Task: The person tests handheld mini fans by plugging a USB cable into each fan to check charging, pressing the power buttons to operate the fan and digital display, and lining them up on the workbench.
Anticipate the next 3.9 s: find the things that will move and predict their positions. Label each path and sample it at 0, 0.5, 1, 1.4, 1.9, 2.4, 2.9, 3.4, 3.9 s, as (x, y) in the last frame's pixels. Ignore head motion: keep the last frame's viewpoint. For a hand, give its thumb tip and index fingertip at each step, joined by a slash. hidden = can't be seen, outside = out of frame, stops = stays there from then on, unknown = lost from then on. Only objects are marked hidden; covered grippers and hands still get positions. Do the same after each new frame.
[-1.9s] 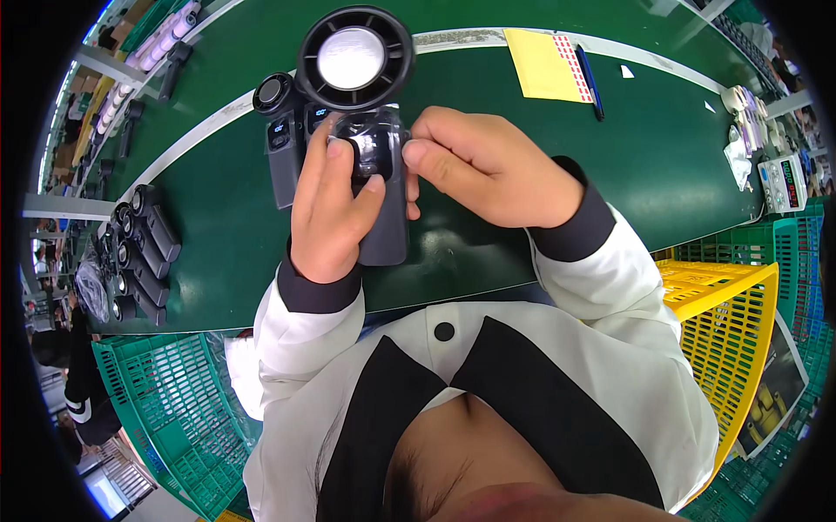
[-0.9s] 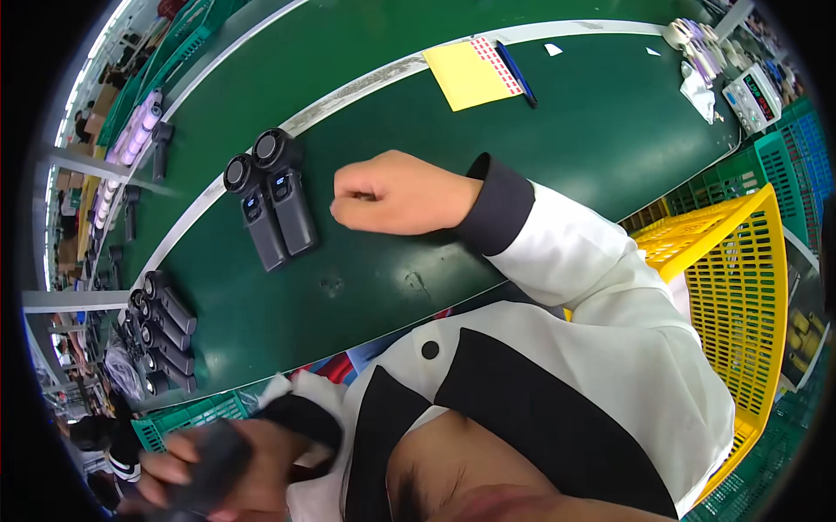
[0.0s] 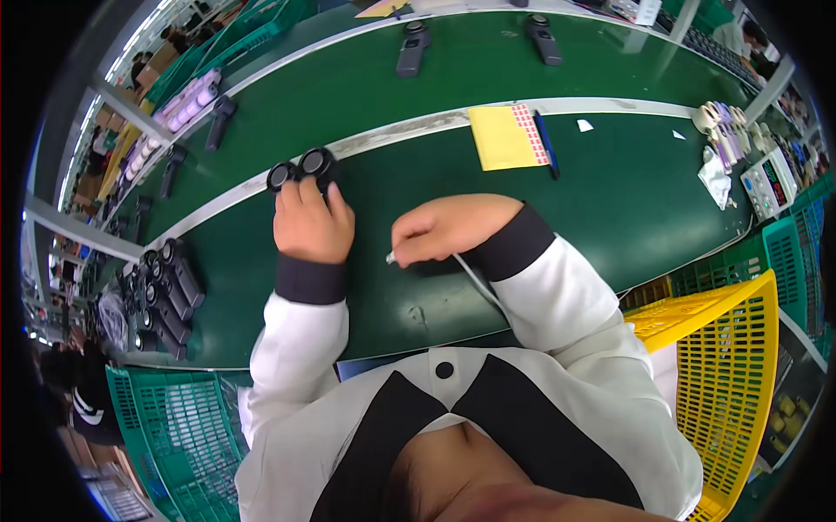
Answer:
dark gray handheld mini fan: (317, 176) (366, 198) (371, 225) (255, 247) (214, 435) (332, 211) (303, 244) (298, 235) (307, 240)
white USB charging cable: (473, 277) (452, 245) (452, 279) (459, 258) (460, 263) (477, 304) (465, 300) (467, 305) hidden
left hand: (329, 183)/(319, 185) (371, 247)/(355, 229) (390, 274)/(367, 240) (268, 309)/(290, 256) (195, 480)/(174, 437) (336, 243)/(350, 207) (334, 266)/(354, 216) (340, 263)/(339, 207) (349, 273)/(348, 215)
right hand: (397, 254)/(411, 264) (420, 132)/(407, 145) (410, 142)/(384, 163) (409, 158)/(388, 169) (389, 168)/(384, 185) (370, 227)/(378, 233) (379, 255)/(389, 259) (371, 243)/(380, 249) (379, 253)/(392, 262)

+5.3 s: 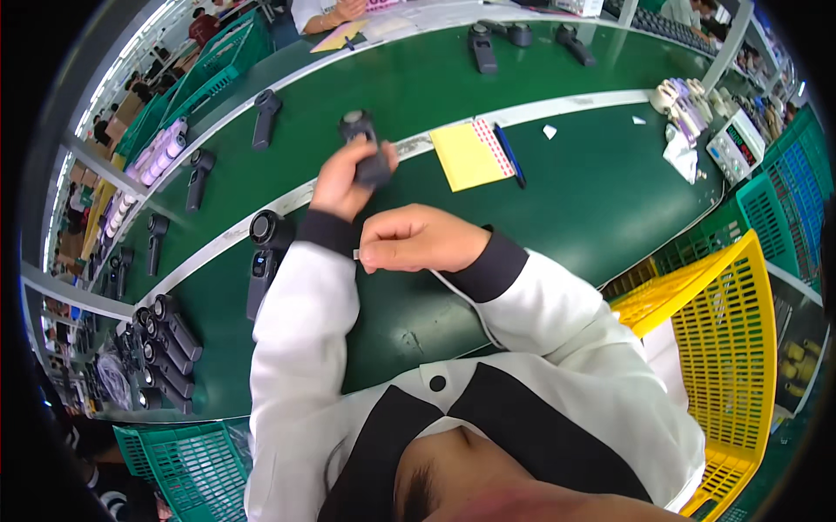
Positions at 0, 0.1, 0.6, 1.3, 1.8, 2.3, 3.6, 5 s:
dark gray handheld mini fan: (364, 147) (360, 107) (364, 92) (364, 92) (364, 92) (364, 92) (364, 92) hidden
dark gray handheld mini fan: (263, 264) (263, 264) (267, 255) (353, 264) (348, 306) (174, 473) (323, 282) (318, 295)
white USB charging cable: (451, 286) (453, 290) (441, 288) (447, 277) (457, 315) (452, 291) (365, 279) (454, 324)
left hand: (364, 147)/(367, 138) (365, 122)/(367, 117) (269, 264)/(253, 254) (375, 308)/(344, 293) (369, 323)/(369, 296) outside/(235, 518) (332, 300)/(317, 257) (310, 321)/(311, 267)
right hand: (366, 253)/(366, 267) (361, 254)/(362, 265) (362, 249)/(368, 256) (377, 200)/(367, 211) (367, 238)/(351, 231) (355, 261)/(359, 269) (366, 285)/(374, 290) (370, 290)/(383, 297)

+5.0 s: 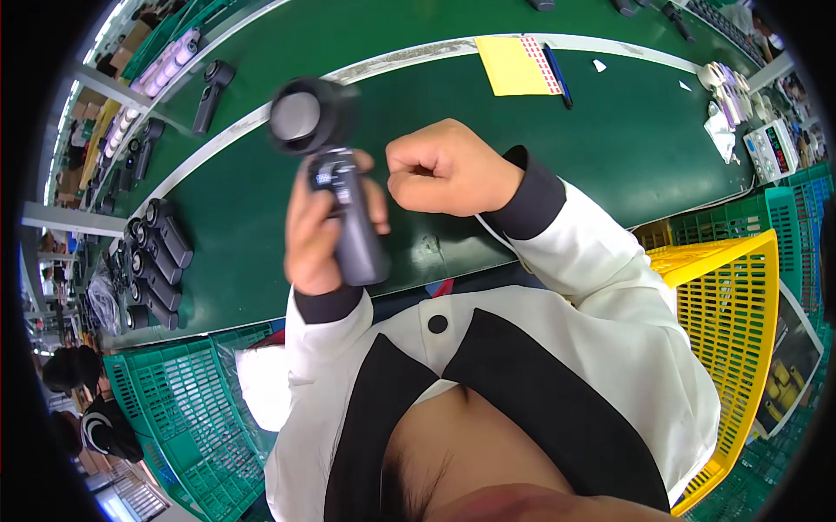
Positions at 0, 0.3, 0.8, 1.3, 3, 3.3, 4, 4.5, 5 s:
dark gray handheld mini fan: (334, 176) (157, 415) (391, 51) outside stops
white USB charging cable: (491, 231) (475, 206) (435, 220) (403, 231) hidden (619, 127) (435, 77) (456, 154) (462, 167)
left hand: (319, 209)/(328, 149) (153, 429)/(145, 377) (371, 69)/(389, 61) (328, 83)/(321, 77) (617, 186)/(604, 114) (618, 148)/(625, 166) (435, 52)/(445, 48) (335, 110)/(328, 96) (269, 110)/(264, 108)
right hand: (397, 178)/(412, 189) (384, 141)/(398, 157) (410, 231)/(430, 228) (412, 219)/(428, 219) unknown

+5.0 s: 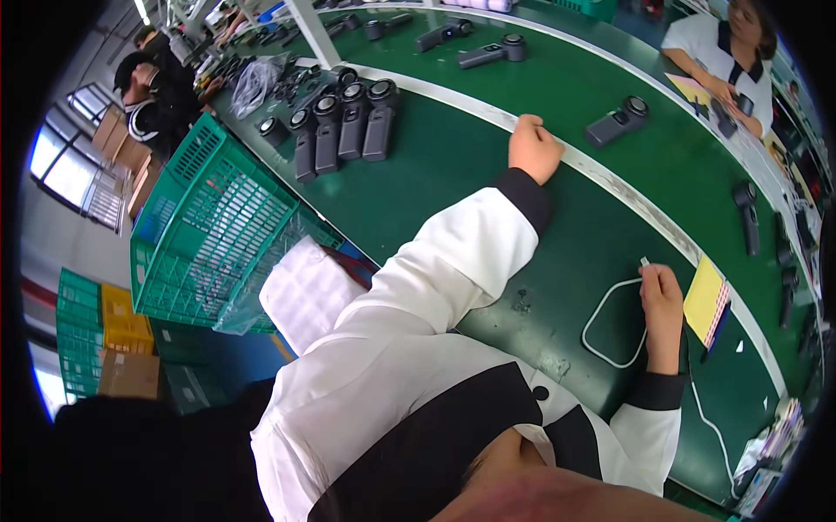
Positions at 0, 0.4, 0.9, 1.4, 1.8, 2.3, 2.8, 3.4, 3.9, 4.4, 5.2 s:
dark gray handheld mini fan: (618, 120) (618, 120) (618, 120) (618, 120) (618, 120) (618, 120) (618, 120) (690, 169) (601, 92) (628, 111) (638, 227)
dark gray handheld mini fan: (494, 52) (494, 52) (494, 52) (494, 52) (494, 52) (494, 52) (494, 52) (494, 52) (602, 84) (589, 76) (575, 211)
white USB charging cable: (611, 326) (612, 325) (612, 324) (626, 315) stops
left hand: (542, 138)/(539, 130) (548, 141)/(547, 137) (551, 144)/(552, 137) (336, 488)/(361, 498) (178, 468)/(190, 459) (201, 521)/outside (369, 196)/(315, 282) (677, 179)/(656, 167) (592, 101)/(565, 87) (613, 125)/(593, 112) (606, 233)/(599, 212)
right hand: (649, 271)/(642, 275) (645, 272)/(639, 277) (648, 268)/(645, 267) outside unknown

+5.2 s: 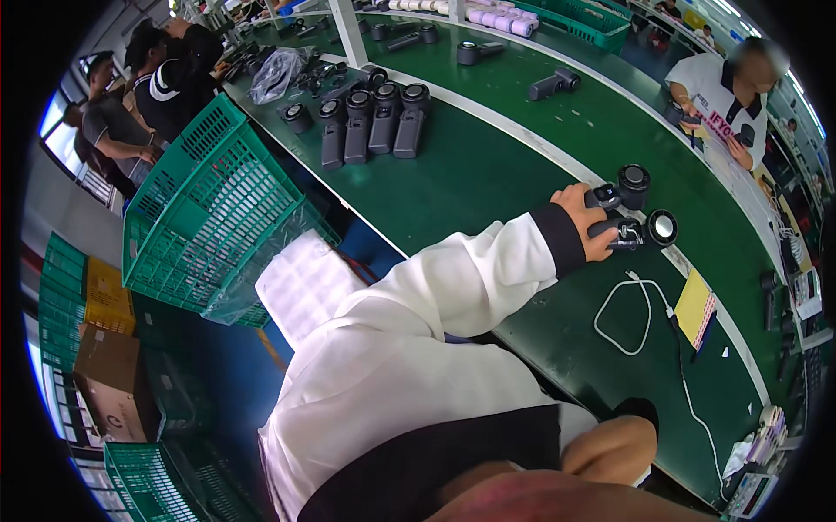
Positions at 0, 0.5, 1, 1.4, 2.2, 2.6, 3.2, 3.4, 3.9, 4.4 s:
dark gray handheld mini fan: (636, 232) (657, 241) (658, 278) (644, 277) (629, 273) stops
dark gray handheld mini fan: (614, 193) (628, 201) (646, 203) (630, 213) (613, 237) stops
left hand: (607, 239)/(601, 220) (629, 258)/(621, 238) (618, 250)/(638, 230) (597, 250)/(610, 236) (590, 268)/(620, 232) stops
right hand: (560, 497)/(531, 486) (663, 273)/(648, 278) (666, 269)/(656, 265) (651, 277)/(643, 265) (634, 289)/(644, 254) stops

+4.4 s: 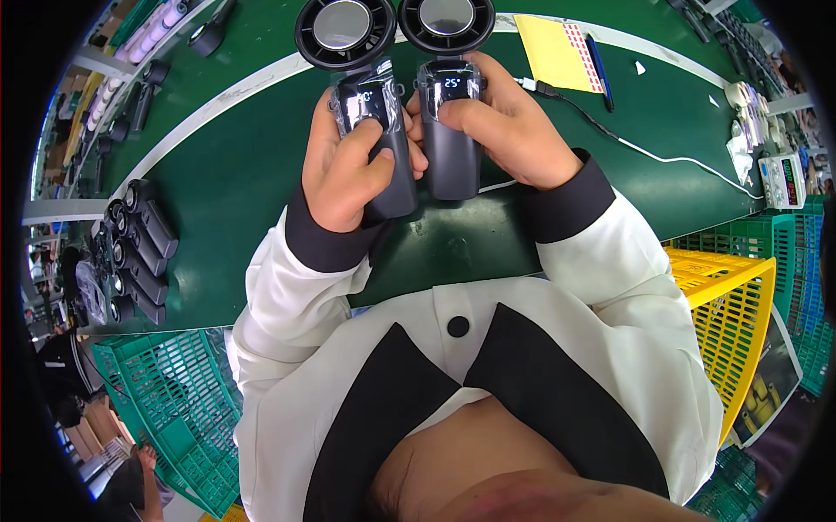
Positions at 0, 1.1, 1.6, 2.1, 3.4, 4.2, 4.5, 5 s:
dark gray handheld mini fan: (449, 89) (450, 89) (449, 89) (451, 91) (394, 86) stops
dark gray handheld mini fan: (364, 99) hidden (367, 101) (370, 102) (344, 103) (344, 110) stops
dark gray handheld mini fan: (209, 33) (209, 33) (209, 33) (209, 33) (209, 33) (218, 134) (227, 128) (190, 159)
right hand: (450, 114)/(427, 66) (450, 113)/(428, 71) (447, 113)/(427, 70) (451, 113)/(431, 67) (395, 69)/(420, 74) (415, 53)/(418, 56) stops

